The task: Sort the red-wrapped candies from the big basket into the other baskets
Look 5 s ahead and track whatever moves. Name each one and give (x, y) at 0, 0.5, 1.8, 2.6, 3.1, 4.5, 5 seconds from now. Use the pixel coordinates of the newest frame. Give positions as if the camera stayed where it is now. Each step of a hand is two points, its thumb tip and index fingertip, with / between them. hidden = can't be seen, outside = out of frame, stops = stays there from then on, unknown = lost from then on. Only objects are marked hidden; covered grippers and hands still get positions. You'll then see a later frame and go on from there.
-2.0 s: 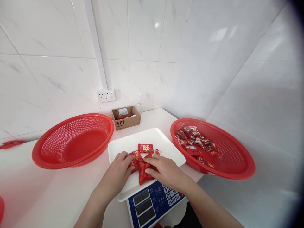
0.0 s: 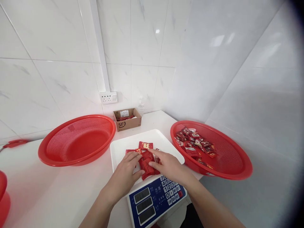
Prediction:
large red candy packet with wedding couple print: (148, 165) (150, 164) (146, 171) (144, 163) (144, 163) (145, 161) (143, 160)
dark red candy with gold character: (146, 146) (146, 146) (145, 145) (148, 147) (149, 147) (153, 145) (153, 145)
flat red candy packet: (130, 152) (130, 152) (130, 152) (130, 152) (130, 152) (135, 147) (135, 147)
small white and red candy: (157, 150) (157, 150) (157, 150) (157, 150) (157, 150) (157, 150) (162, 155)
left hand: (142, 170)/(144, 155) (147, 169)/(146, 154) (146, 175)/(147, 174) (144, 170)/(146, 161) (143, 169)/(143, 157) (139, 167)/(143, 157) (140, 168)/(140, 157)
right hand: (150, 162)/(147, 150) (151, 162)/(147, 160) (150, 151)/(142, 147) (158, 149)/(147, 144) (162, 153)/(153, 153) (155, 155)/(145, 155) (161, 156)/(158, 154)

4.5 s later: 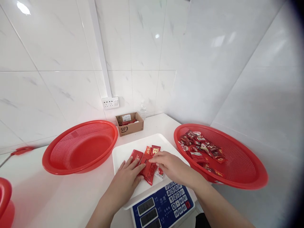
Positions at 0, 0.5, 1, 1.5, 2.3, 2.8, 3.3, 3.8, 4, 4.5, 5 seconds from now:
small white and red candy: (160, 172) (165, 163) (160, 169) (160, 167) (162, 167) hidden hidden hidden hidden hidden hidden
left hand: (142, 175)/(145, 164) (142, 177)/(143, 164) (142, 177)/(143, 163) (140, 172)/(143, 165) (139, 174)/(144, 166) (138, 172)/(143, 166) (134, 168)/(136, 160) (134, 169)/(136, 161) (134, 169)/(137, 160) (144, 179)/(151, 170) (148, 186)/(153, 176)
right hand: (159, 163)/(147, 162) (165, 163)/(162, 160) (161, 169)/(156, 165) (165, 169)/(154, 165) (162, 159)/(154, 160) (154, 176)/(144, 168) (158, 177)/(144, 176) (161, 172)/(148, 171) (161, 173)/(148, 172) (158, 170)/(149, 170) (156, 171)/(149, 173)

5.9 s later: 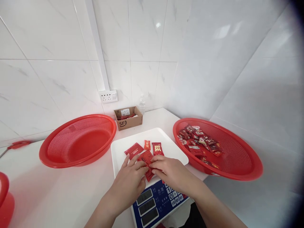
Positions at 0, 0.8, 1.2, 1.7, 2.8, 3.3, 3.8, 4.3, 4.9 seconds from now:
large red candy packet with wedding couple print: (148, 165) (149, 165) (149, 165) (146, 161) (143, 161) (143, 157) (144, 156) (145, 158) (143, 155)
left hand: (142, 176)/(152, 174) (142, 173)/(154, 171) (143, 174)/(154, 171) (144, 167)/(149, 161) (143, 160)/(145, 154) (145, 161)/(149, 156) (148, 163)/(145, 169) (148, 164)/(146, 172) (145, 161)/(143, 167)
right hand: (154, 169)/(149, 174) (155, 172)/(149, 173) (157, 173)/(149, 170) (155, 161)/(146, 162) (149, 162)/(157, 168) (146, 166)/(154, 174) (147, 164)/(139, 165) (146, 164)/(140, 169) (147, 166)/(150, 176)

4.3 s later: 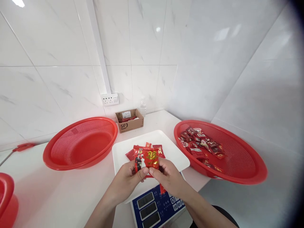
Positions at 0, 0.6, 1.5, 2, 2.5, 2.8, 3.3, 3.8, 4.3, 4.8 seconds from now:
large red candy packet with wedding couple print: (146, 161) (144, 157) (148, 168) (149, 166) (148, 166) (149, 165) (148, 166) (146, 165) stops
dark red candy with gold character: (159, 151) (159, 151) (159, 151) (159, 152) (159, 152) (156, 156) stops
flat red candy packet: (131, 154) (131, 154) (131, 154) (131, 154) (131, 154) (131, 154) (131, 154) (131, 154) (131, 154) (137, 150)
left hand: (149, 166)/(147, 175) (146, 163)/(144, 169) (146, 178)/(152, 169) (145, 177)/(148, 164) (146, 177)/(147, 163) (146, 176)/(147, 164) (149, 178)/(147, 162) (121, 210)/(122, 195) (122, 204)/(123, 189) (137, 153)/(138, 146)
right hand: (147, 167)/(141, 171) (148, 168)/(151, 179) (153, 167)/(149, 164) (152, 153)/(145, 151) (159, 145)/(157, 144) (158, 155)/(156, 154) (169, 151)/(165, 149) (196, 153)/(193, 145) (195, 159)/(190, 155) (193, 159)/(190, 156)

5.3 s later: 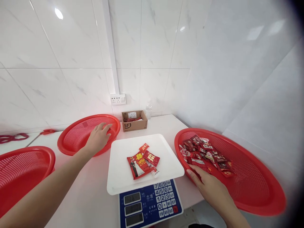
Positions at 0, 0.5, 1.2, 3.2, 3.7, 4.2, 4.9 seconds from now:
large red candy packet with wedding couple print: (140, 165) (139, 171) (96, 139) hidden hidden hidden hidden
flat red candy packet: (109, 132) (105, 141) (105, 141) hidden hidden hidden hidden
empty red plastic basket: (21, 181) (21, 181) (21, 181) hidden (91, 147) stops
left hand: (111, 133)/(113, 127) (145, 180)/(145, 166) (135, 144)/(134, 134) unknown
right hand: (189, 170)/(189, 166) (189, 169)/(189, 166) (189, 169)/(189, 166) (190, 170)/(189, 166) (192, 168)/(186, 163) (203, 179)/(197, 162) (178, 153)/(178, 158)

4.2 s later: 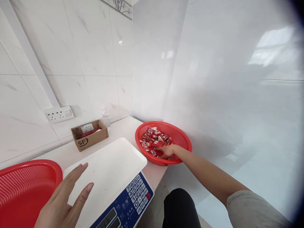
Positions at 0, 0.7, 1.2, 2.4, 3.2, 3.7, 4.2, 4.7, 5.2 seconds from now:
dark red candy with white emblem: hidden hidden hidden (120, 165) (117, 180) stops
left hand: (88, 183)/(87, 165) (86, 183)/(86, 167) (88, 183)/(88, 169) (106, 195)/(109, 175) (103, 194)/(109, 181) (103, 194)/(112, 185) (103, 193)/(112, 182) (102, 192)/(111, 181) (104, 189)/(109, 178)
right hand: (161, 160)/(155, 149) (140, 149)/(141, 153) (143, 151)/(142, 147) (113, 161)/(107, 154) (118, 174)/(112, 168) unknown

